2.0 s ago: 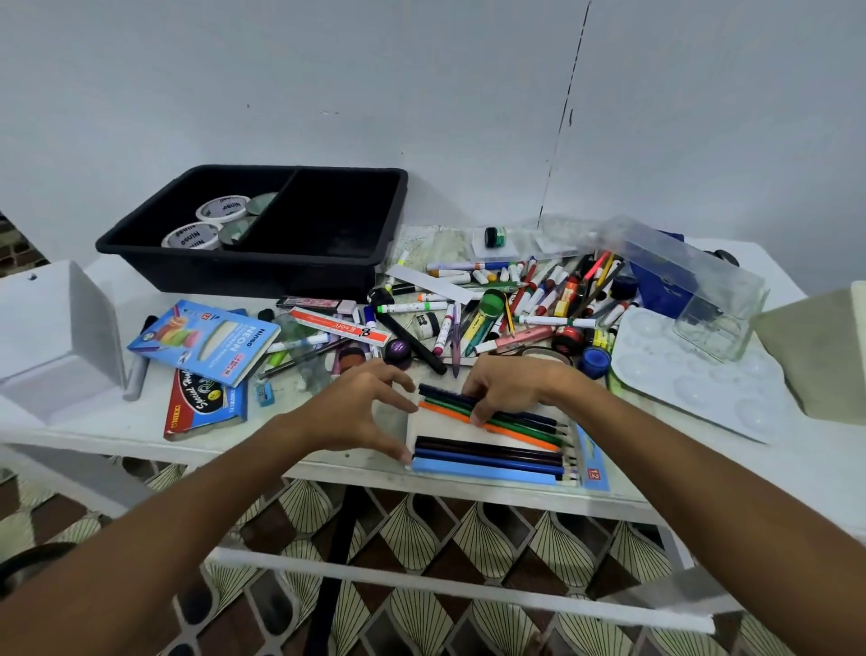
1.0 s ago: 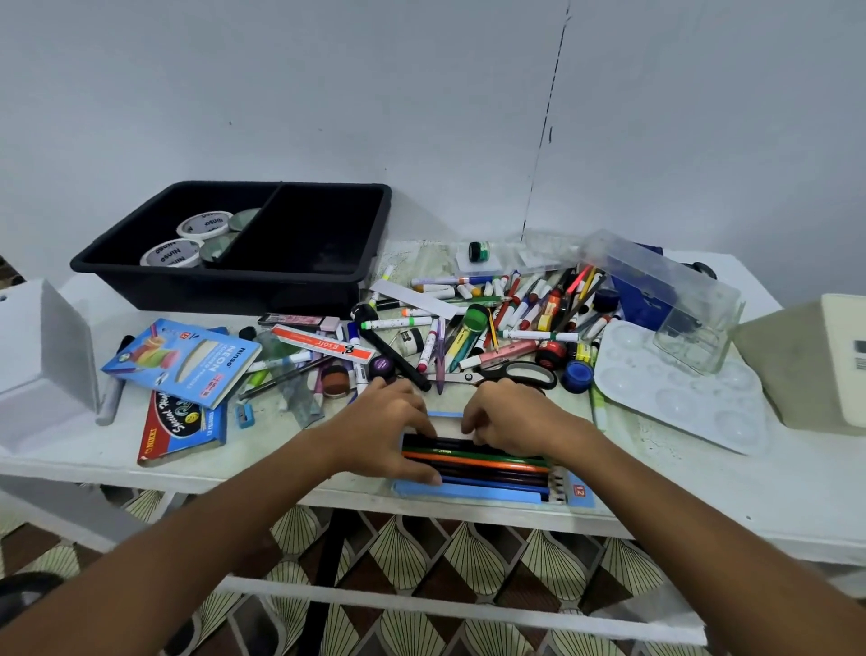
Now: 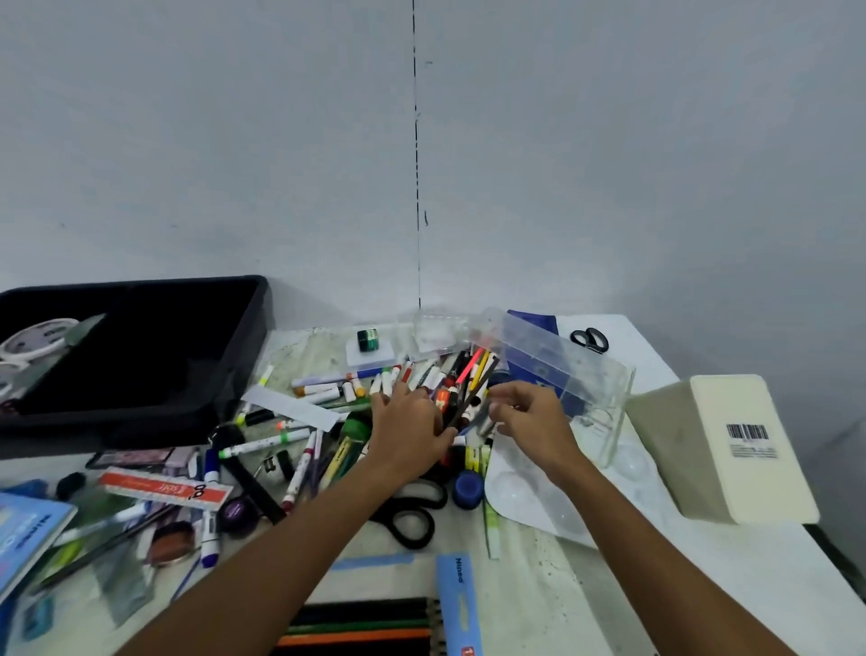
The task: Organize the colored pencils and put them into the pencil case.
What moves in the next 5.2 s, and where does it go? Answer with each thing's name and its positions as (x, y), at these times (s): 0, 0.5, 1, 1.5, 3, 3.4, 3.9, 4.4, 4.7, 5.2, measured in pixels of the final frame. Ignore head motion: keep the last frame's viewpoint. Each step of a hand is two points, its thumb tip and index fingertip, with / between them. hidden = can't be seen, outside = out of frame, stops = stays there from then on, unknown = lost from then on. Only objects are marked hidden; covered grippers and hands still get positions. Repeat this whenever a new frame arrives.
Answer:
dark brown colored pencil: (472, 394) (479, 395) (551, 372) (480, 386) (440, 389) (474, 372) (500, 371) (446, 368) (434, 366) (382, 409)
neon pink colored pencil: (470, 367) (470, 367) (470, 367) (442, 369) (426, 394) (465, 376) (490, 378) (437, 375) (426, 371) (380, 403)
yellow colored pencil: (479, 371) (479, 371) (479, 371) hidden (419, 391) (456, 380) (480, 382) (427, 382) (420, 371) (375, 407)
dark red colored pencil: hidden hidden hidden hidden hidden (404, 386) (404, 386) (415, 363) (405, 364) (351, 396)
left hand: (456, 424)/(435, 433) (444, 434)/(425, 441) (466, 372)/(453, 382) (409, 390)/(402, 405) (386, 429)/(381, 441) (391, 392)/(388, 394) (403, 371)/(396, 376) (432, 323)/(435, 325) (358, 332)/(382, 351) (333, 425)/(363, 441)
right hand: (492, 409)/(485, 396) (470, 365)/(455, 359) (541, 339)/(523, 327) (465, 362)/(449, 366) (432, 360)/(420, 360) (466, 342)/(455, 335) (487, 341)/(475, 335) (427, 338)/(410, 333) (414, 331)/(401, 328) (364, 373)/(363, 362)

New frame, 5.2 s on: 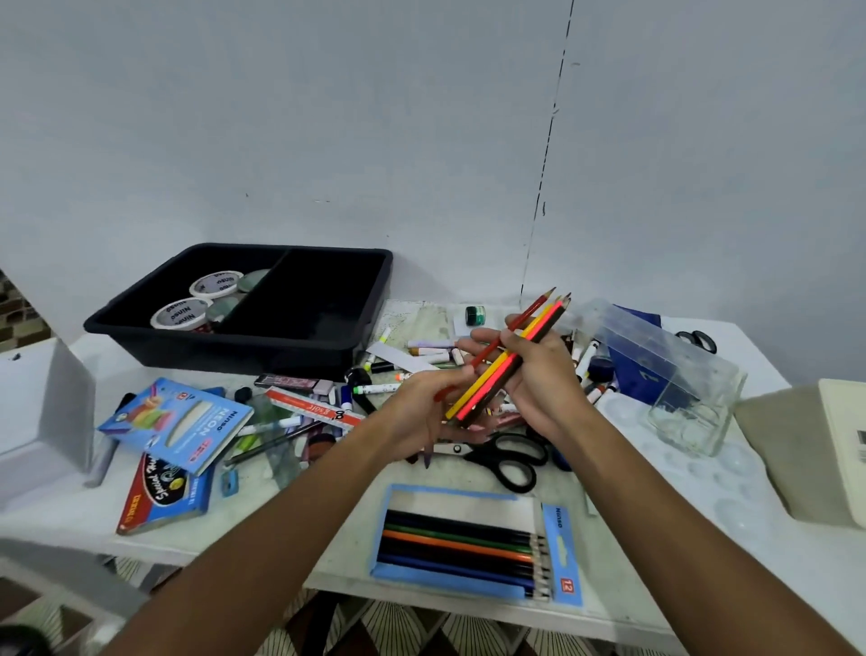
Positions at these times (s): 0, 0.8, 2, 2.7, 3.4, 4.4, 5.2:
blue Ninso neon pencil box: (176, 422) (176, 422) (176, 422) (176, 422) (176, 422) (176, 422) (209, 435)
bunch of orange, green and dark pencils: (460, 534) (460, 534) (460, 534) (460, 534) (460, 534) (460, 534) (417, 541)
dark brown colored pencil: (514, 363) (461, 469) (460, 522) (438, 516) (443, 518) hidden hidden
neon pink colored pencil: (507, 360) (459, 462) (460, 511) (436, 508) (443, 510) hidden hidden
yellow colored pencil: (495, 367) (441, 455) (457, 503) (436, 499) (443, 503) hidden hidden
dark red colored pencil: (497, 344) (418, 450) (453, 497) (433, 495) hidden hidden hidden
left hand: (474, 368)/(492, 388) (406, 469)/(397, 482) (377, 522)/(369, 484) (408, 507)/(407, 494) (427, 528)/(419, 508) (299, 505)/(305, 453) (204, 489)/(248, 396)
right hand: (501, 330)/(503, 320) (423, 461)/(428, 461) (438, 514)/(451, 505) (455, 502)/(452, 489) (455, 511)/(460, 504) (380, 503)/(381, 467) (377, 592)/(369, 491)

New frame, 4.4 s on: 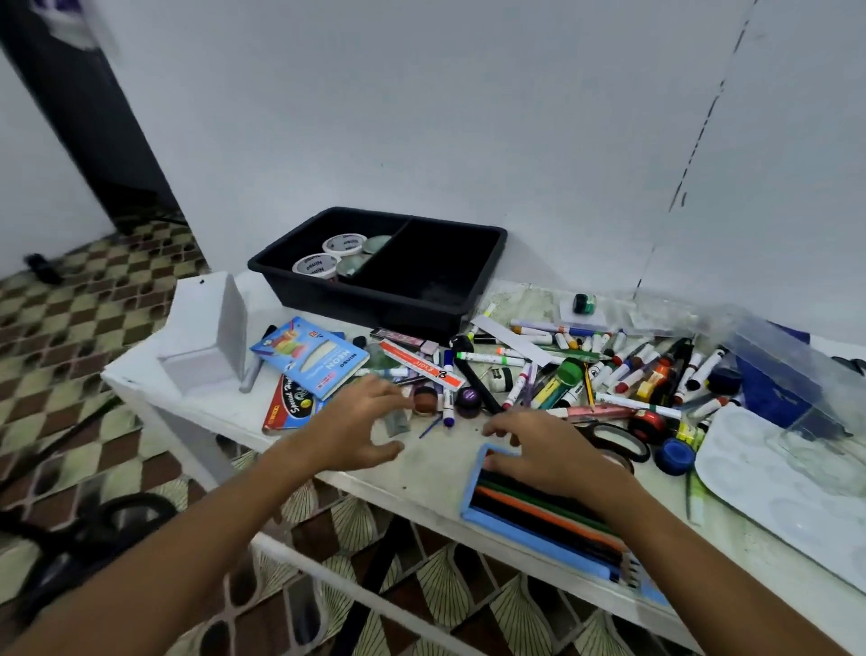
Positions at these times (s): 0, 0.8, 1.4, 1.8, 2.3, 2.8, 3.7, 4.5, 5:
light blue inner pencil tray: (562, 521) (553, 512) (564, 515) (564, 506) (561, 511) (541, 504) (527, 443) (533, 385) (539, 330)
blue Ninso neon pencil box: (310, 356) (324, 370) (386, 468) (414, 476) (431, 487) (443, 487) (431, 444) (466, 434) (511, 425)
bunch of orange, green and dark pencils: (552, 510) (497, 501) (507, 496) (509, 497) (533, 507) (542, 508) (526, 449) hidden hidden
left hand: (406, 441)/(413, 399) (327, 412)/(368, 342) (423, 515)/(445, 420) (453, 523)/(462, 427) (468, 532)/(480, 438) (482, 535)/(488, 440) (483, 489)/(474, 399) (512, 469)/(483, 378) (518, 438)/(497, 353)
right hand: (478, 456)/(480, 426) (466, 532)/(466, 445) (478, 529)/(479, 455) (480, 541)/(483, 462) (534, 562)/(524, 452) (539, 558)/(532, 454) (558, 432)/(563, 408) (536, 427)/(523, 405) (569, 386)/(574, 357)

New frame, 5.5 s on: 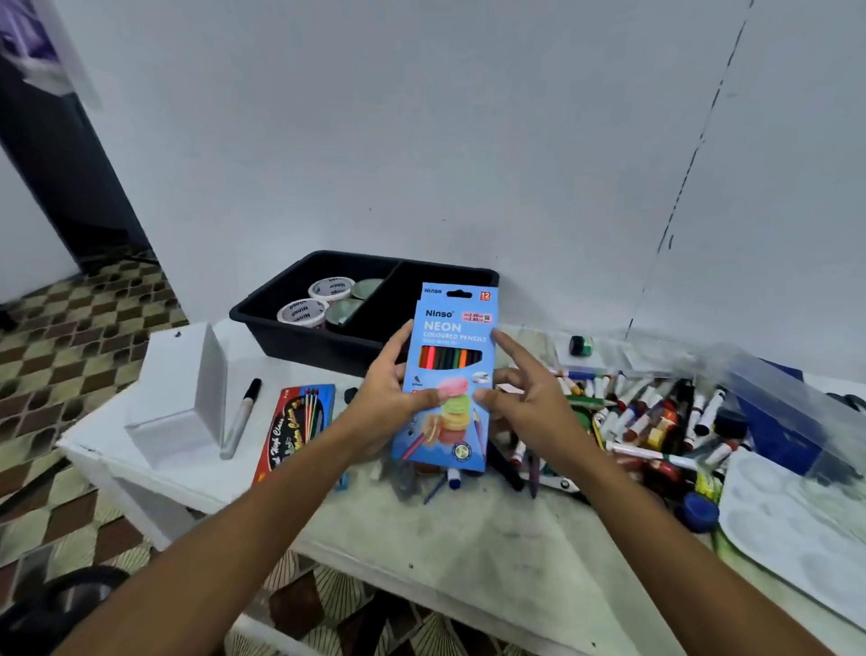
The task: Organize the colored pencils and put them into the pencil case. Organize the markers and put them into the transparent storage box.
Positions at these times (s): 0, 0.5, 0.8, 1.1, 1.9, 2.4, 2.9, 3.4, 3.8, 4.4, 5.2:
light blue inner pencil tray: (459, 293) (444, 235) (436, 285) (420, 306) (423, 311) stops
blue Ninso neon pencil box: (448, 381) (422, 286) (418, 324) (403, 338) stops
clear ridged plastic marker tray: (660, 360) (660, 360) (660, 360) (660, 360) (660, 360) (664, 360) (680, 367) (631, 350) (624, 360) (533, 494) (553, 564)
transparent compartment storage box: (792, 403) (792, 403) (792, 403) (792, 403) (792, 403) (788, 394) (812, 396) (814, 395) (810, 403) stops
left hand: (454, 394)/(429, 326) (381, 309)/(384, 268) (353, 331)/(382, 294) (349, 330)/(382, 297) (428, 317)/(452, 289) (652, 365)/(662, 332) (683, 369)/(675, 331) (622, 351)/(615, 317) (605, 370)/(598, 328) (514, 506)/(511, 451) (561, 497)/(547, 467)
right hand: (478, 391)/(491, 331) (435, 293)/(459, 256) (427, 322)/(446, 291) (412, 339)/(433, 313) (471, 314)/(479, 298) (740, 384)/(752, 357) (777, 391)/(815, 362) (766, 392)/(797, 379) (672, 363)/(678, 315) (556, 532)/(559, 447) (625, 474)/(630, 449)

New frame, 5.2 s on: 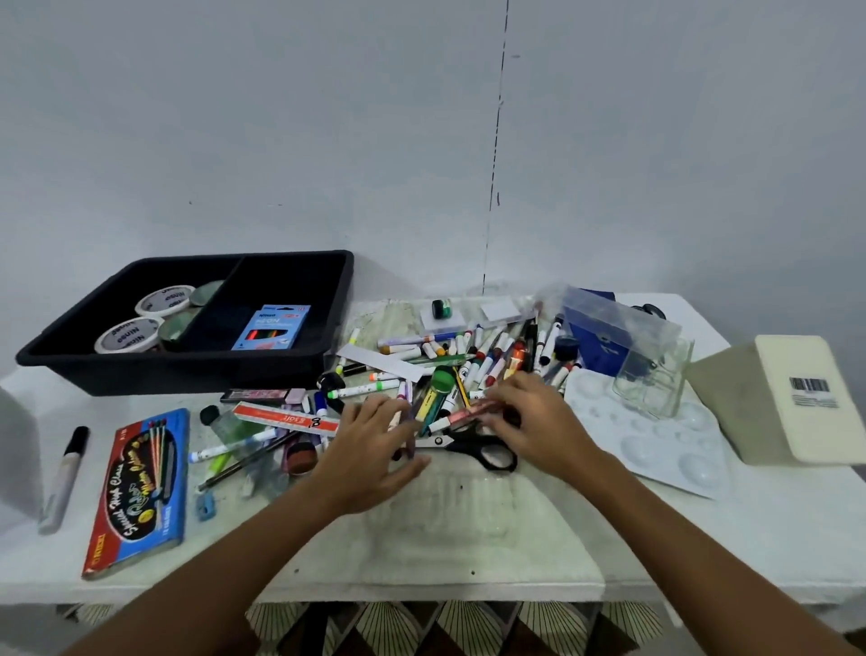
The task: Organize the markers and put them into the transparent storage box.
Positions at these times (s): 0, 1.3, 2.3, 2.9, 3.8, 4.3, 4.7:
white marker with red cap: hidden (476, 342) (379, 466) (371, 507) (386, 518) stops
white marker with reddish-brown cap: hidden hidden (415, 427) (387, 499) (401, 515) stops
left hand: (429, 454)/(418, 429) (474, 341)/(482, 311) (382, 451)/(381, 435) (375, 489)/(370, 471) (387, 483)/(391, 472) (426, 348)/(424, 338) (422, 350)/(434, 343)
right hand: (481, 416)/(484, 392) (535, 330)/(531, 323) (415, 407)/(419, 393) (384, 478)/(385, 471) (398, 475)/(396, 476) (461, 330)/(461, 331) (439, 337)/(447, 342)

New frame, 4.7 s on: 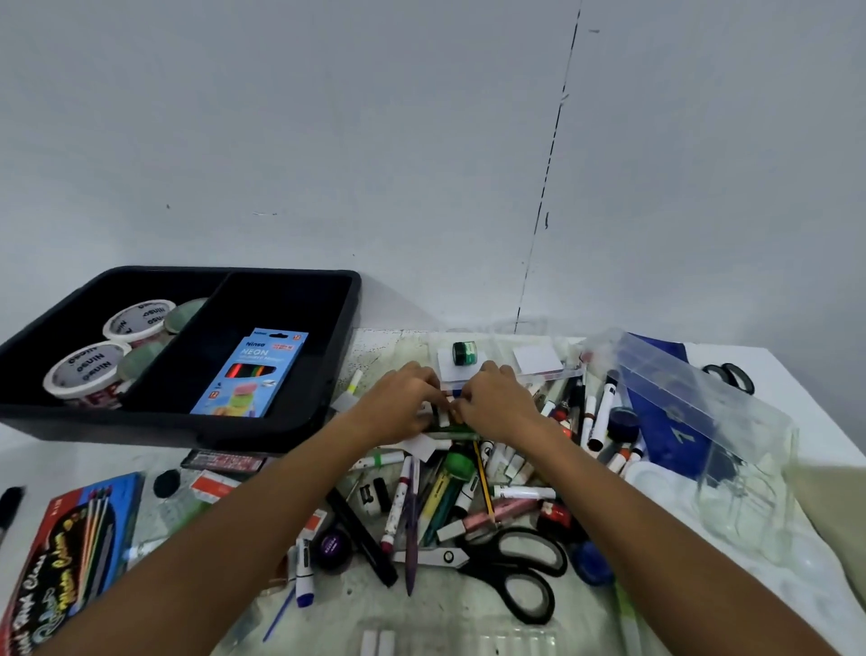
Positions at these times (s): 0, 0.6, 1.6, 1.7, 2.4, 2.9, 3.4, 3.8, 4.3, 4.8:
white marker with black cap: (441, 410) (420, 393) (408, 591) (408, 612) outside stops
white marker with yellow cap: (457, 402) hidden (435, 601) (430, 625) outside stops
white marker with orange-brown cap: hidden hidden (414, 417) (414, 417) (414, 417) (414, 417) (414, 417) (415, 403) (416, 404) (420, 392)
left hand: (436, 413)/(451, 404) (412, 393)/(419, 370) (406, 609)/(409, 578) (407, 631)/(406, 599) outside/(402, 640) (406, 612)/(407, 590) (414, 419)/(415, 411) (400, 395)/(413, 392) (400, 401)/(410, 391) (411, 400)/(419, 372)
right hand: (459, 399)/(467, 401) (454, 399)/(471, 390) (425, 609)/(430, 587) (419, 636)/(426, 612) outside/(424, 643) (421, 616)/(423, 624) (494, 390)/(485, 384) (498, 377)/(486, 371) (470, 401)/(496, 398) (480, 406)/(491, 398)

